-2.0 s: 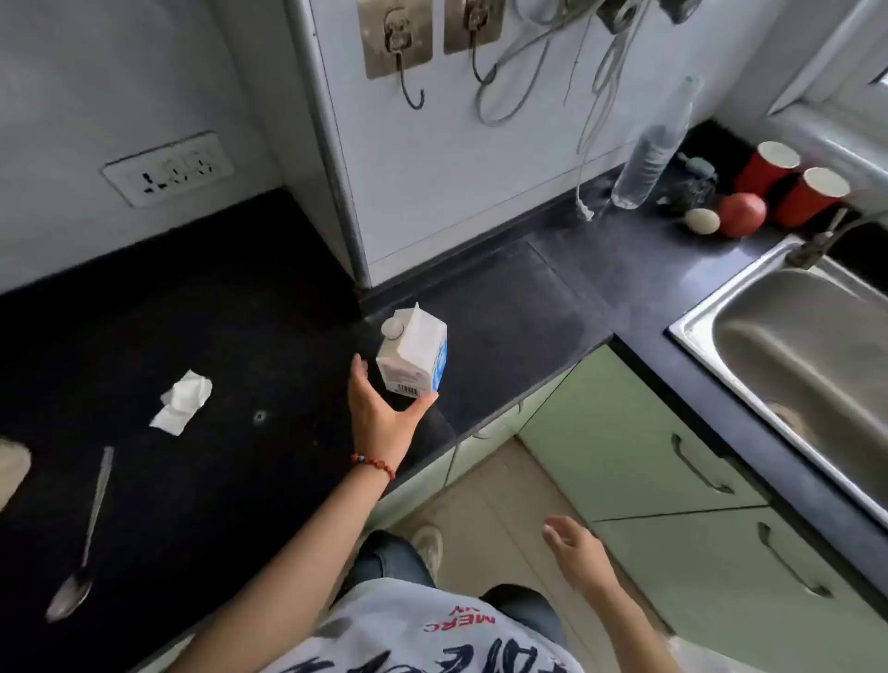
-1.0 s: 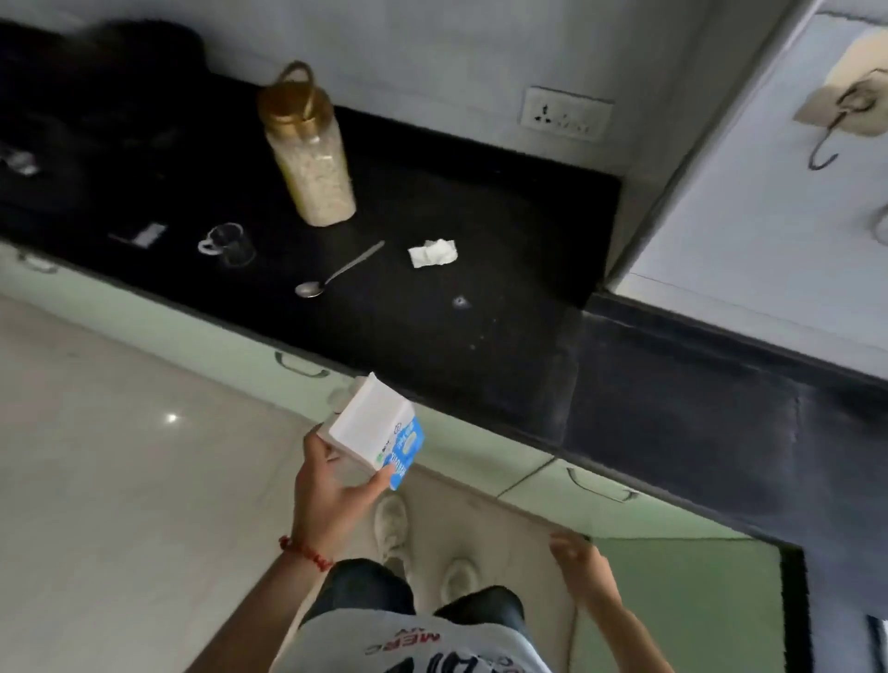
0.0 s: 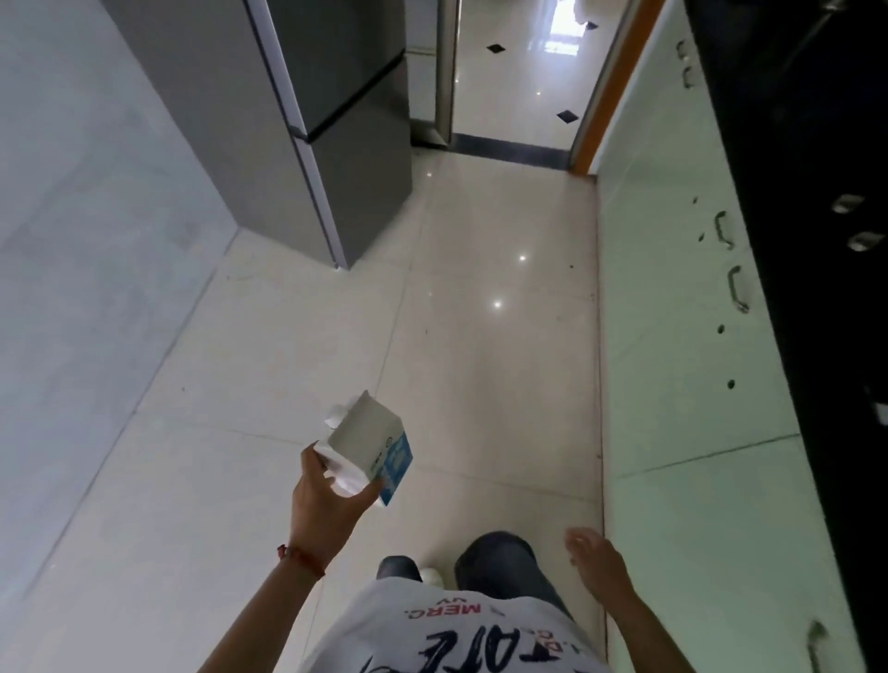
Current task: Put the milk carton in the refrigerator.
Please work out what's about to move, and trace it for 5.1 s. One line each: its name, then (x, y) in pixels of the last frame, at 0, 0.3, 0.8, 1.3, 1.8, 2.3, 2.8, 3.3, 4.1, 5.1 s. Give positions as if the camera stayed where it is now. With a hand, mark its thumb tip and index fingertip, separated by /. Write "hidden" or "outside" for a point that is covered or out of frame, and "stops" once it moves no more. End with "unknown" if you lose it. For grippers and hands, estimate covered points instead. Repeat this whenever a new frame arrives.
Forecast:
white and blue milk carton: (366, 447) (351, 323) (263, 241) (183, 81) (180, 30) (187, 9) outside outside outside outside
gray upper refrigerator door: (337, 53) (337, 53) (337, 53) (337, 53) outside outside outside outside outside outside
left hand: (383, 482)/(340, 451) (370, 351)/(330, 332) (292, 258)/(247, 252) (204, 100)/(161, 88) (204, 53)/(158, 35) (210, 34)/(166, 11) (267, 9)/outside outside outside outside
right hand: (565, 535)/(561, 542) (534, 417)/(534, 432) (405, 230)/(407, 241) (319, 129)/(324, 143) outside outside outside outside outside outside

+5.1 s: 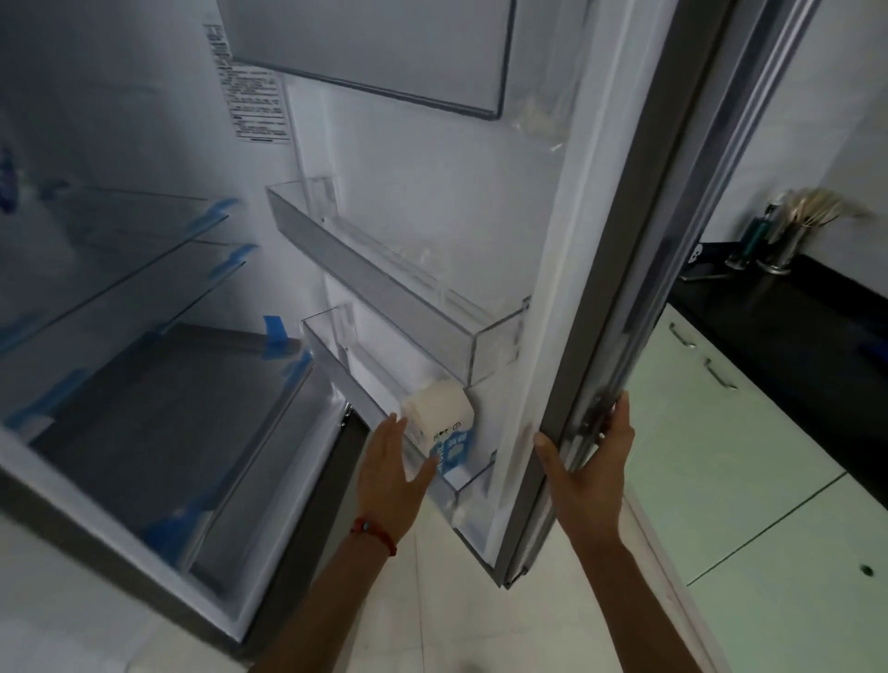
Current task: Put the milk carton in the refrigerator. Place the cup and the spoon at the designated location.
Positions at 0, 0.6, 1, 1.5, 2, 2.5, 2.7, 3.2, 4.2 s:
gray upper refrigerator door: (486, 257) (248, 281) (85, 264) (107, 314) (107, 314) hidden hidden hidden hidden
left hand: (436, 453)/(402, 412) (192, 555)/(143, 463) (90, 495)/(78, 418) (227, 576)/(233, 526) outside outside outside outside unknown
right hand: (534, 431)/(616, 390) (279, 559)/(304, 511) (106, 626)/(165, 509) (323, 651)/(355, 566) outside outside outside outside unknown

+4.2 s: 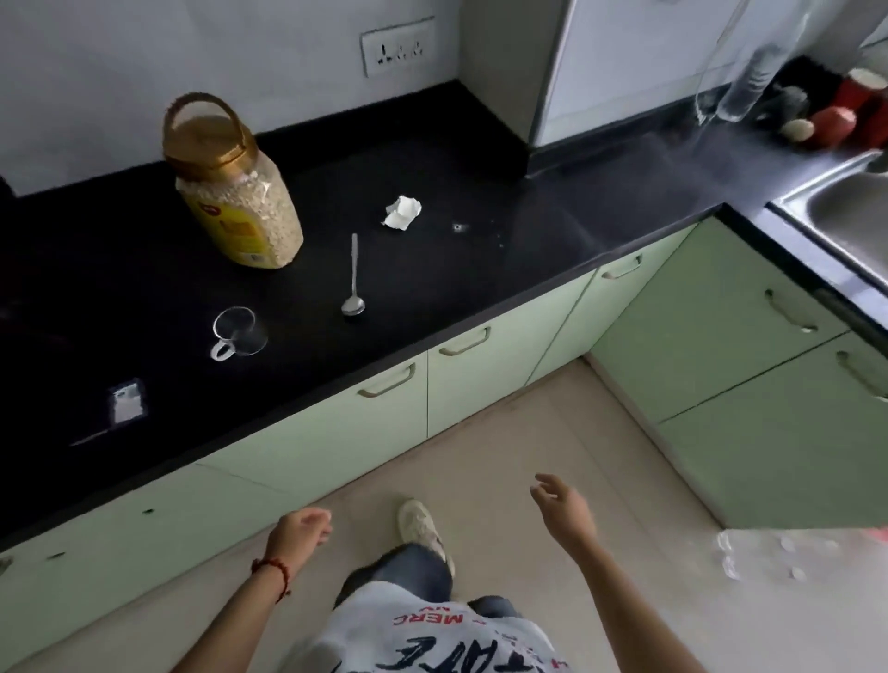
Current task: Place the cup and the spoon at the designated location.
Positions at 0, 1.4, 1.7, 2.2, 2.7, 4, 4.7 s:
small clear glass cup: (240, 333) (239, 327) (240, 328) (239, 341) (223, 550) outside hidden
long metal spoon: (354, 278) (367, 274) (391, 296) (341, 303) (270, 391) outside outside
left hand: (331, 513)/(335, 523) (225, 345)/(222, 344) (234, 346)/(230, 351) (240, 366)/(242, 361) (250, 574)/(259, 566) outside unknown
right hand: (533, 487)/(532, 479) (352, 304)/(336, 298) (354, 300)/(344, 300) (342, 289)/(337, 290) (277, 383)/(269, 385) outside outside

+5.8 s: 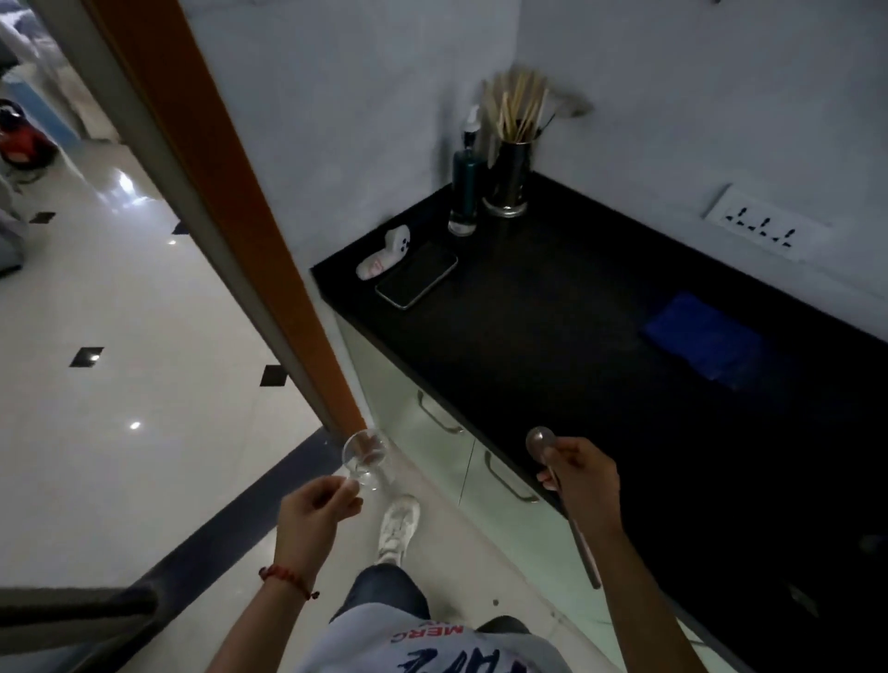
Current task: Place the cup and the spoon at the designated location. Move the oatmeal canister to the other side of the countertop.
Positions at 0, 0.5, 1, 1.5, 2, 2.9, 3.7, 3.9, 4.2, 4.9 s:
small clear glass cup: (368, 459) (460, 292) (544, 244) (562, 233) (558, 233) (558, 233) (558, 233) (558, 233) (558, 233) hidden
long metal spoon: (562, 497) (553, 376) (586, 307) (610, 285) (599, 235) (537, 74) (528, 120) (528, 120) (528, 120) hidden
left hand: (358, 482)/(361, 487) (440, 299)/(441, 304) (531, 247)/(532, 250) (552, 237)/(551, 241) (534, 243)/(535, 232) (508, 278)/(505, 276) (510, 270)/(515, 248) (512, 273)/(517, 254) (540, 300)/(549, 294) outside
right hand: (546, 451)/(546, 447) (560, 347)/(562, 341) (594, 289)/(597, 279) (617, 266)/(620, 260) (606, 216)/(608, 211) (552, 71)/(550, 65) (566, 174)/(572, 175) (596, 247)/(610, 247) (671, 379)/(689, 386) outside

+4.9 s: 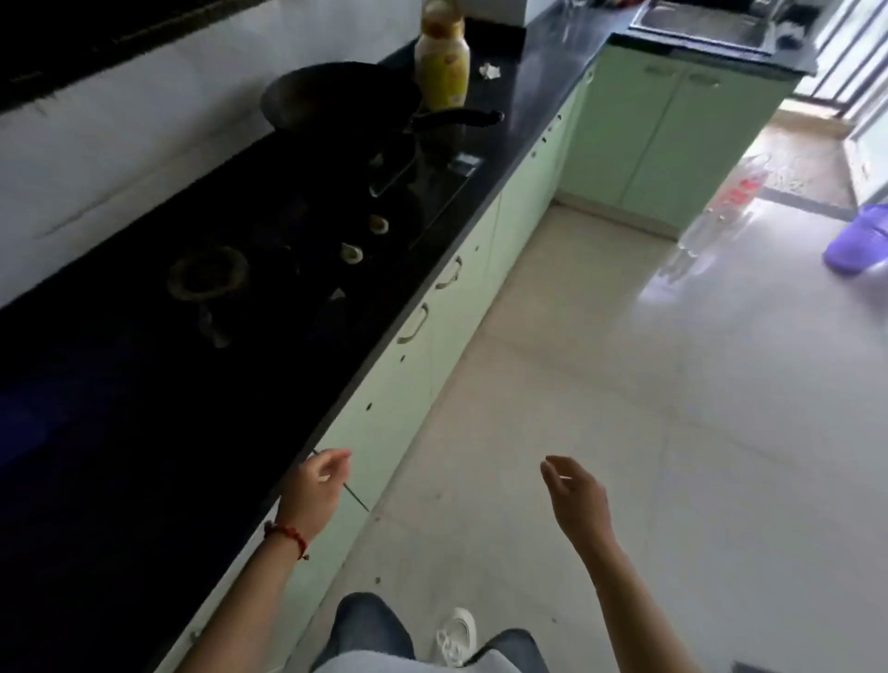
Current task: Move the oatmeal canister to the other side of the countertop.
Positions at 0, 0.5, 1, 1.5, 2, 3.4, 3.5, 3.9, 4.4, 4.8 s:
left hand: (347, 463)/(352, 457) (466, 393)/(469, 396) (589, 254)/(588, 259) (617, 205)/(616, 210) (612, 148)/(614, 152) (542, 112)/(539, 110) (522, 102)/(517, 103) (445, 67)/(433, 76) (425, 59)/(420, 64) (452, 80)/(423, 79)
right hand: (543, 465)/(542, 462) (654, 407)/(650, 410) (710, 325)/(704, 332) (755, 215)/(749, 224) (718, 151)/(713, 158) (552, 69)/(547, 75) (537, 64)/(532, 69) (486, 54)/(476, 54) (469, 51)/(451, 49) (468, 71)/(444, 46)

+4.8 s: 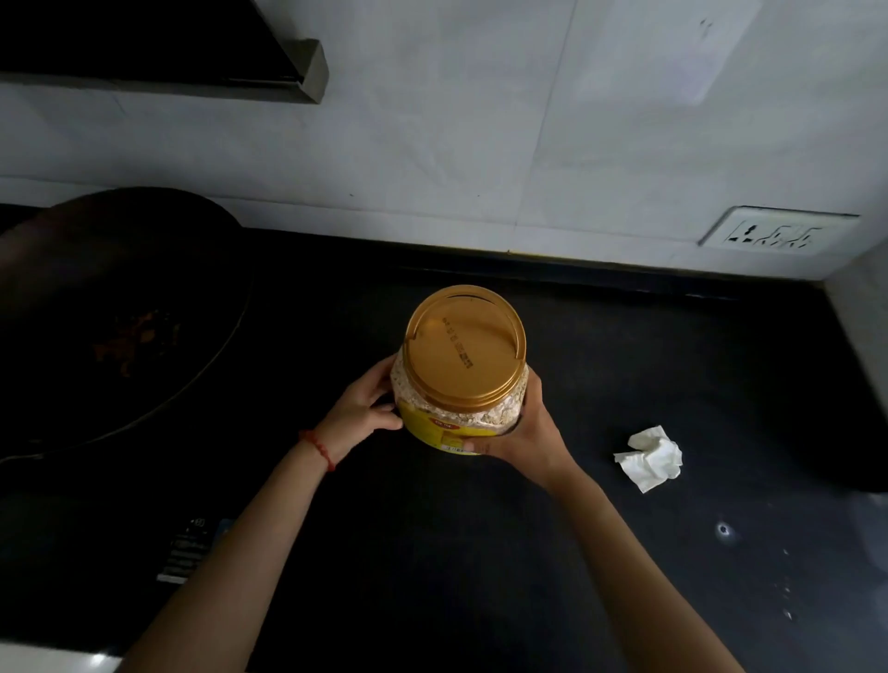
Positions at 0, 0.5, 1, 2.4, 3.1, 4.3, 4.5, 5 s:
oatmeal canister with gold lid and yellow label: (462, 377) (461, 406) (406, 558) outside outside outside outside outside
left hand: (413, 422)/(413, 357) (441, 435)/(446, 389) (390, 651)/(379, 560) unknown
right hand: (461, 446)/(505, 357) (474, 432)/(495, 385) (441, 581)/(437, 506) outside outside outside outside outside

